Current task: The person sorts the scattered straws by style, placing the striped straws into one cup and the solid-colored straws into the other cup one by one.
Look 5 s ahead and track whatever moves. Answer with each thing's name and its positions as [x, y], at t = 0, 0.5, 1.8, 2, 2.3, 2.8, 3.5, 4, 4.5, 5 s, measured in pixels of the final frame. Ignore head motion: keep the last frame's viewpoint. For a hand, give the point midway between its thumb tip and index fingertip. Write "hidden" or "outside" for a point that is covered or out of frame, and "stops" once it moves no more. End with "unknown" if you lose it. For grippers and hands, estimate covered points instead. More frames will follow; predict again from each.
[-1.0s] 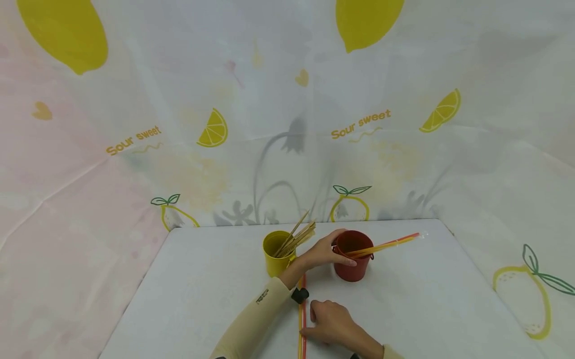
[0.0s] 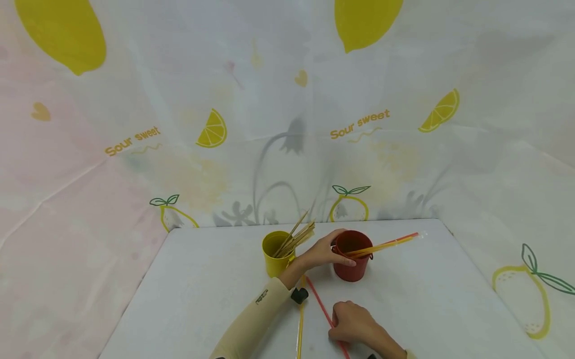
red straw: [328, 318] [346, 323] [361, 320] [365, 312] [366, 294] [368, 265] [384, 239] [400, 232] [392, 238] [381, 243]
right hand: [331, 333] [351, 336] [366, 334] [364, 322] [359, 300] [361, 273] [370, 248] [381, 242] [377, 244] [367, 252]

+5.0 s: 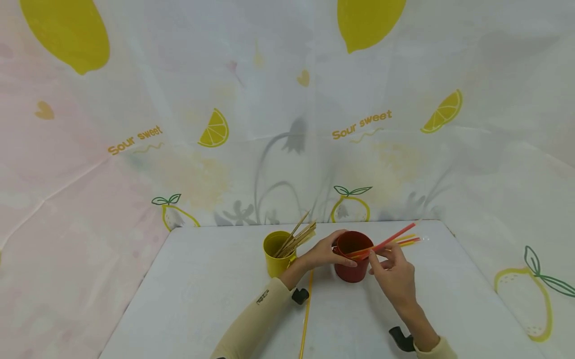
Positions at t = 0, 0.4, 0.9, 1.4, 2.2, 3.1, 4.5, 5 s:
red straw: [382, 244] [375, 248] [375, 249] [375, 253] stops
right hand: [369, 253] [363, 256] [369, 253] [364, 255] [368, 260] [349, 285] [311, 323] [305, 330]

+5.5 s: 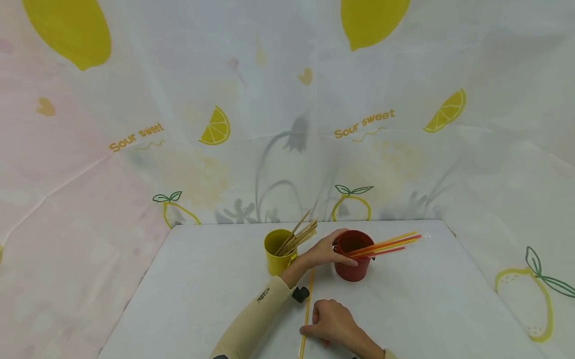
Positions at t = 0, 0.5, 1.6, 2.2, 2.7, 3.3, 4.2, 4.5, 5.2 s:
yellow straw in clear wrapper: [307, 315] [314, 315] [332, 318] [348, 322] [354, 319] [371, 290] [397, 248] [410, 241] [399, 243]
right hand: [303, 331] [309, 330] [337, 339] [357, 348] [363, 346] [368, 310] [378, 262] [383, 248] [379, 249]

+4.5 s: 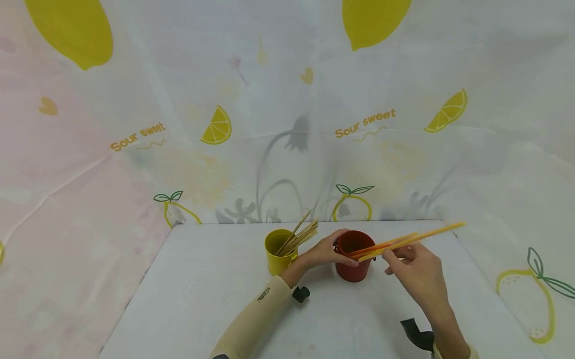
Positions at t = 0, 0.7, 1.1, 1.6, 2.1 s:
yellow straw in clear wrapper: [411, 241] [399, 243] [389, 245] [387, 249] [387, 250]
right hand: [384, 248] [380, 249] [373, 254] [372, 256] [380, 250]

